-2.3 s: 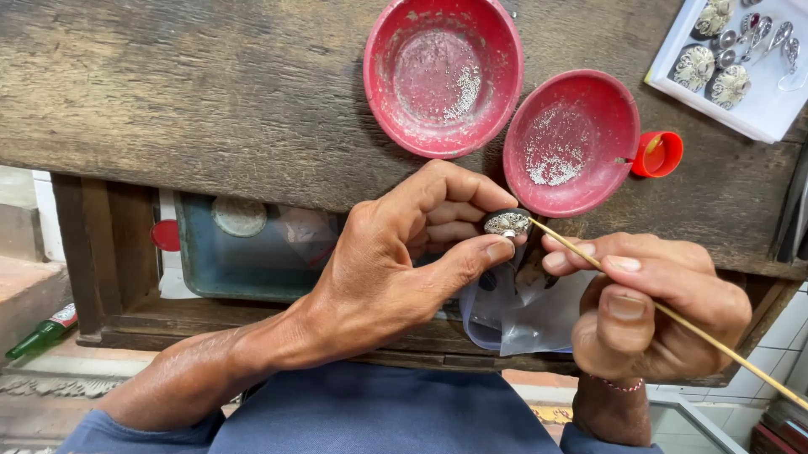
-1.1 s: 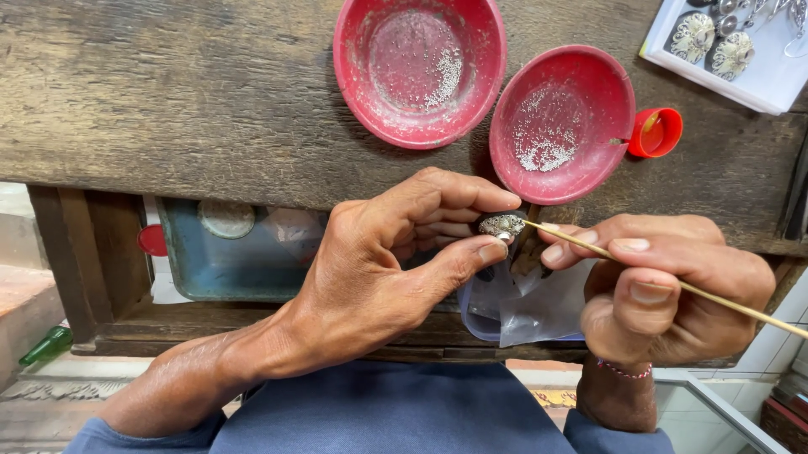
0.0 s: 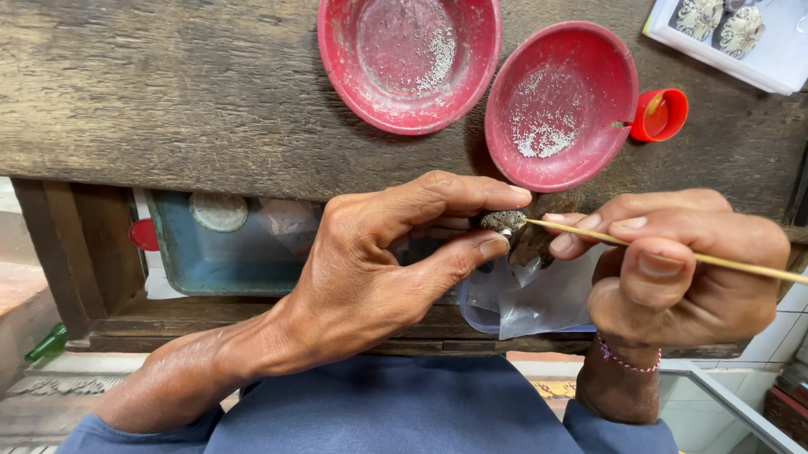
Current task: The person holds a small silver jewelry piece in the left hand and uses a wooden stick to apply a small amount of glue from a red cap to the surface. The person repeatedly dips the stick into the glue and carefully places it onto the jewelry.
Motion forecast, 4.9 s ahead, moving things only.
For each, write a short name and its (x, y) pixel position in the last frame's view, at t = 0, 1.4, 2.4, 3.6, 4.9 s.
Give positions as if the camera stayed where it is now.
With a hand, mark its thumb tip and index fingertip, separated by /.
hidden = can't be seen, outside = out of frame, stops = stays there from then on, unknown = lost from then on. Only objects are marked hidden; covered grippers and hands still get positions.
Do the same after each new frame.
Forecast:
small oval silver jewelry piece: (502, 221) (497, 204) (496, 201) (495, 200) (497, 209)
thin wooden stick: (672, 252) (682, 201) (674, 200) (668, 218) (670, 226)
left hand: (504, 244)/(522, 197) (493, 231)/(498, 182) (491, 228)/(498, 180) (492, 228)/(497, 182) (495, 235)/(499, 189)
right hand: (666, 246)/(635, 233) (659, 180)/(655, 180) (650, 179)/(643, 177) (677, 197)/(651, 206) (661, 213)/(640, 205)

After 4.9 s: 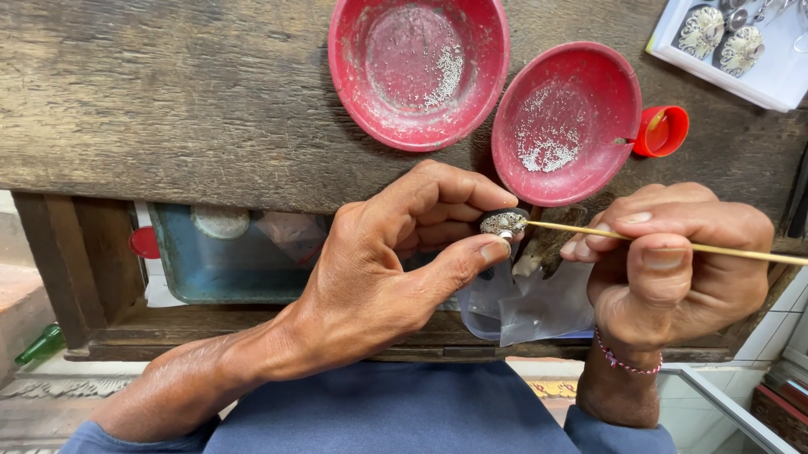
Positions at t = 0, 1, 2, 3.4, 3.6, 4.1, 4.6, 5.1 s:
thin wooden stick: (674, 243) (680, 246) (673, 212) (697, 204) (692, 206) (690, 208) (710, 223) (681, 260)
right hand: (666, 233)/(643, 220) (686, 236)/(666, 223) (660, 194)/(657, 194) (680, 190)/(683, 184) (675, 191)/(675, 184) (669, 189)/(657, 187) (714, 215)/(695, 204) (681, 260)/(663, 234)

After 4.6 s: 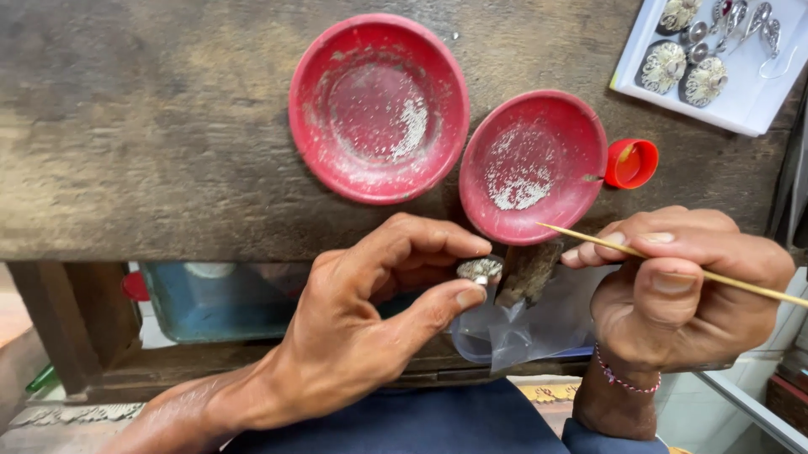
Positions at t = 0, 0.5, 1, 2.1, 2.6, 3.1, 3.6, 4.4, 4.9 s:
thin wooden stick: (677, 265) (649, 304) (643, 299) (641, 295) (639, 293) (661, 296) (798, 255) (767, 242) (790, 270)
right hand: (676, 261)/(665, 241) (645, 309)/(633, 273) (637, 300)/(627, 268) (623, 290)/(611, 262) (624, 288)/(608, 262) (661, 293)/(637, 269) (770, 217)/(751, 212) (732, 201)/(705, 192) outside/(766, 246)

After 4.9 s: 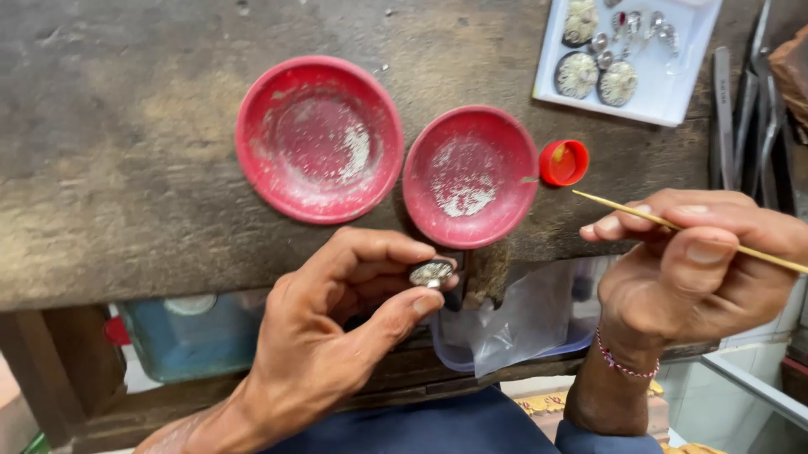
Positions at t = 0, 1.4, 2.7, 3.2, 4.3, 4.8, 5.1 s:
thin wooden stick: (707, 237) (697, 222) (696, 220) (696, 221) (693, 213) (594, 285) (585, 290)
right hand: (719, 228)/(691, 220) (662, 190)/(647, 183) (655, 184)/(634, 176) (662, 188)/(639, 181) (673, 190)/(656, 182) (589, 277)/(581, 268) (565, 281)/(548, 262)

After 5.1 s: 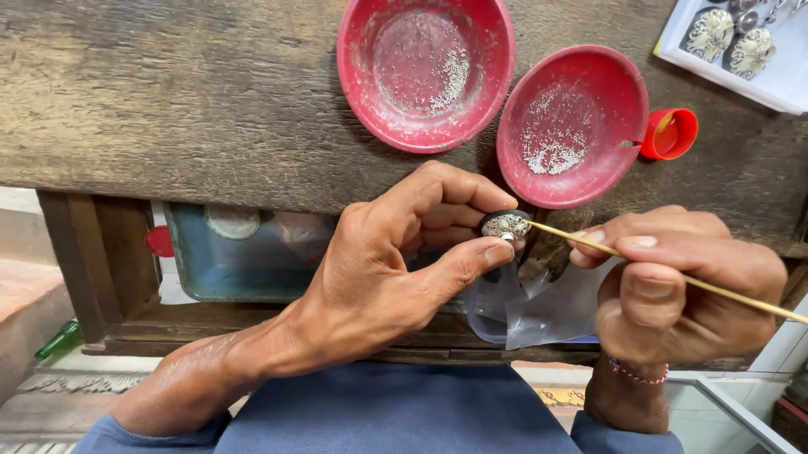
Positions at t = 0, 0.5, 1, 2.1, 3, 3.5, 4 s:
thin wooden stick: (670, 272) (668, 276) (686, 286) outside (690, 256) (684, 253) (681, 242)
right hand: (652, 258)/(628, 239) (640, 257)/(615, 245) (649, 274)/(613, 250) (807, 166)/(772, 172) (690, 246)/(656, 235) (668, 239)/(647, 230) (677, 231)/(638, 221)

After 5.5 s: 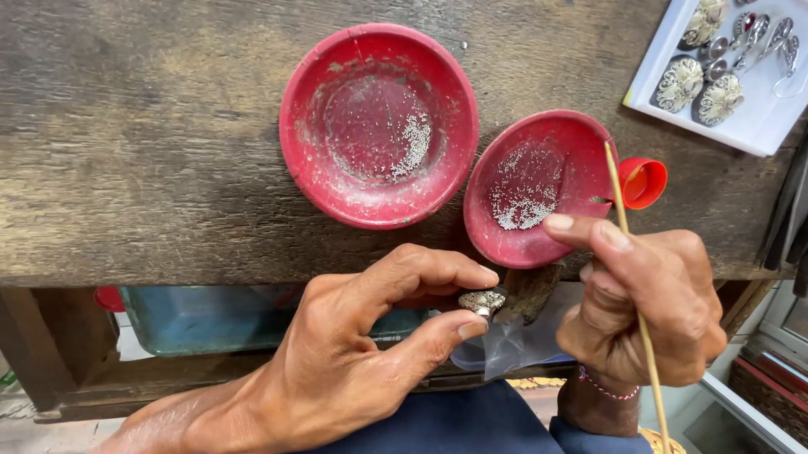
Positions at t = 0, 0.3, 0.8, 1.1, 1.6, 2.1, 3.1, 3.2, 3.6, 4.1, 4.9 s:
thin wooden stick: (639, 300) (616, 299) (693, 300) (690, 295) (661, 288) (656, 284) (656, 272) (655, 273) (655, 272) (667, 286) (655, 345)
right hand: (622, 268)/(609, 247) (581, 245)/(591, 221) (665, 266)/(681, 231) (658, 269)/(672, 251) (646, 289)/(637, 267) (636, 283)/(629, 258) (649, 266)/(640, 248) (648, 266)/(641, 245) (646, 265)/(638, 247) (671, 292)/(649, 255) (657, 350)/(631, 308)

